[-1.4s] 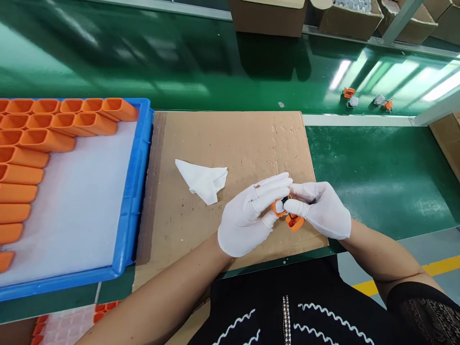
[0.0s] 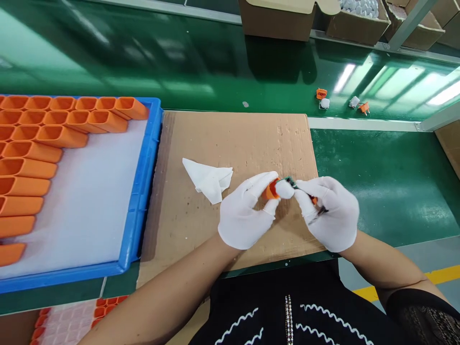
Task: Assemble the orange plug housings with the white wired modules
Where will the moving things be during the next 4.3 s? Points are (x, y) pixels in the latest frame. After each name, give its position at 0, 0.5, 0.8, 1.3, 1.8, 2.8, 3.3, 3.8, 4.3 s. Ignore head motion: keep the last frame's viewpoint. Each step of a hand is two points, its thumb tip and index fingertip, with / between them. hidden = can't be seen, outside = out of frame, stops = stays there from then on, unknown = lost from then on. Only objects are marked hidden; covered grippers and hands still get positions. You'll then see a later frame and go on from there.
orange plug housing: (272, 190) (267, 188) (271, 190) (269, 189) (273, 194) (274, 199) (274, 200) (277, 201) (273, 194)
white wired module with orange plug cap: (291, 190) (293, 182) (292, 192) (299, 182) (291, 193) (292, 197) (291, 198) (290, 199) (288, 192)
metal tweezers: (318, 209) (315, 199) (305, 220) (326, 197) (316, 216) (313, 223) (312, 225) (300, 231) (314, 210)
left hand: (276, 193)/(276, 176) (283, 196)/(286, 186) (285, 202)/(291, 184) (279, 199)/(278, 175) (279, 201)/(279, 179) (279, 201)/(284, 185) (279, 203)/(285, 185) (282, 203)/(285, 189) (286, 201)/(280, 180)
right hand: (300, 188)/(294, 187) (296, 184)/(297, 175) (289, 192)/(279, 179) (298, 185)/(292, 169) (295, 195)/(285, 174) (293, 196)/(289, 185) (297, 196)/(288, 186) (304, 200)/(287, 189) (293, 198)/(280, 179)

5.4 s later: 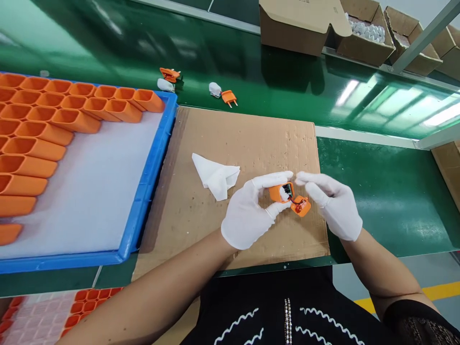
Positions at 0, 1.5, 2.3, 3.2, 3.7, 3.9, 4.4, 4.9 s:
orange plug housing: (279, 193) (283, 212) (287, 200) (266, 191) (262, 188) (260, 186) (260, 188) (274, 191)
white wired module with orange plug cap: (293, 200) (296, 208) (297, 199) (277, 182) (272, 175) (270, 171) (269, 168) (285, 191)
metal tweezers: hidden hidden (317, 201) (316, 184) (308, 190) (304, 190) (302, 198) (317, 213)
left hand: (289, 201)/(288, 183) (299, 217)/(304, 183) (297, 209)/(295, 187) (275, 199)/(274, 186) unknown

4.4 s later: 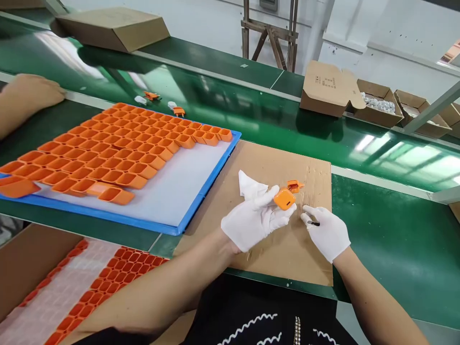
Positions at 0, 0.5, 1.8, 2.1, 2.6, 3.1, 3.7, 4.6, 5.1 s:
orange plug housing: (285, 199) (290, 209) (291, 213) (290, 216) (289, 208) (287, 215) (290, 217) (291, 208) (290, 211)
white wired module with orange plug cap: (293, 187) (300, 210) (306, 214) (315, 207) (312, 213) (304, 218) (303, 222) (302, 214) (299, 215)
metal tweezers: (313, 222) (324, 233) hidden (331, 224) (331, 230) (318, 242) (311, 247) (316, 240) (321, 242)
left hand: (280, 181)/(280, 197) (292, 216)/(294, 201) (293, 224)/(298, 214) (292, 227)/(299, 216) (293, 213)/(296, 210) (291, 223)/(297, 211) (294, 224)/(298, 213) (295, 218)/(298, 203) (291, 220)/(297, 204)
right hand: (307, 216)/(302, 210) (309, 213)/(303, 202) (304, 218)/(305, 202) (314, 210)/(311, 201) (310, 216)/(306, 207) (304, 219)/(302, 210) (311, 217)/(303, 220) (302, 224)/(303, 198) (303, 223)/(298, 207)

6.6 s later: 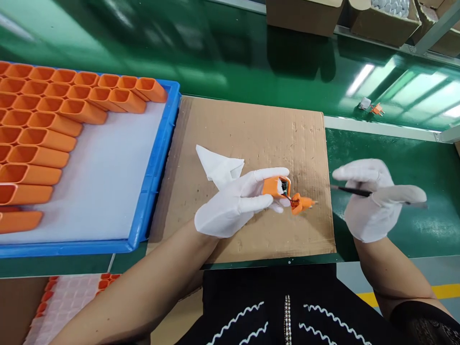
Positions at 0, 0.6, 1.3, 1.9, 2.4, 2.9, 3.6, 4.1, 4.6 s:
orange plug housing: (275, 187) (273, 191) (278, 199) (281, 202) (280, 208) (286, 203) (284, 203) (283, 202) (278, 200)
white wired module with orange plug cap: (293, 196) (287, 203) (284, 216) (280, 220) (288, 227) (285, 220) (282, 221) (282, 218) (291, 211)
metal tweezers: (325, 207) (334, 203) (330, 207) (336, 209) (336, 249) (358, 207) (347, 212) (345, 218) (357, 221)
left hand: (279, 199)/(289, 179) (277, 203)/(283, 183) (274, 206)/(290, 192) (275, 204)/(296, 195) (282, 206)/(287, 212) (279, 208)/(297, 196) (277, 208)/(299, 196) (278, 207)/(297, 193) (278, 220)/(283, 191)

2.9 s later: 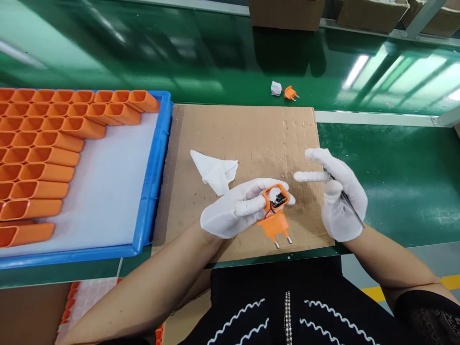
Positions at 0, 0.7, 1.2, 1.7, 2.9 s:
orange plug housing: (276, 198) (272, 198) (272, 197) (267, 196) (264, 197)
white wired module with orange plug cap: (275, 215) (271, 215) (271, 213) (280, 205) (281, 201)
metal tweezers: (344, 196) (328, 201) (328, 207) (339, 209) (328, 196)
left hand: (267, 203)/(287, 191) (264, 203)/(288, 191) (266, 202)/(286, 188) (269, 215)/(270, 187) (272, 213)/(271, 193)
right hand: (328, 185)/(319, 150) (300, 206)/(298, 192) (298, 210)/(298, 196) (317, 212)/(316, 196) (314, 193)/(306, 196)

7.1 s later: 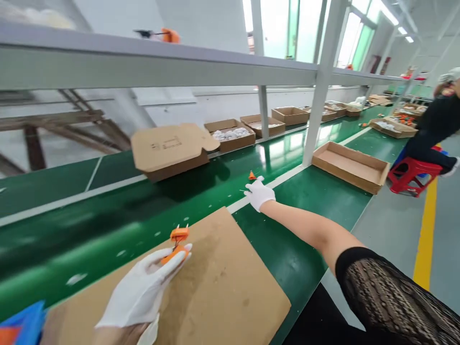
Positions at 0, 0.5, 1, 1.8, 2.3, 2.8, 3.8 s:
metal tweezers: hidden hidden (252, 209) (239, 268) (245, 261) (241, 259) (234, 270)
white wired module with orange plug cap: (252, 178) (240, 182) (203, 234) outside outside outside (176, 290)
orange plug housing: hidden hidden hidden hidden hidden outside (192, 298)
right hand: (244, 194)/(248, 188) (238, 189)/(243, 187) (229, 219)/(230, 226) (217, 303)/(208, 282) (223, 289)/(220, 272) (218, 292)/(216, 273) (223, 282)/(204, 273)

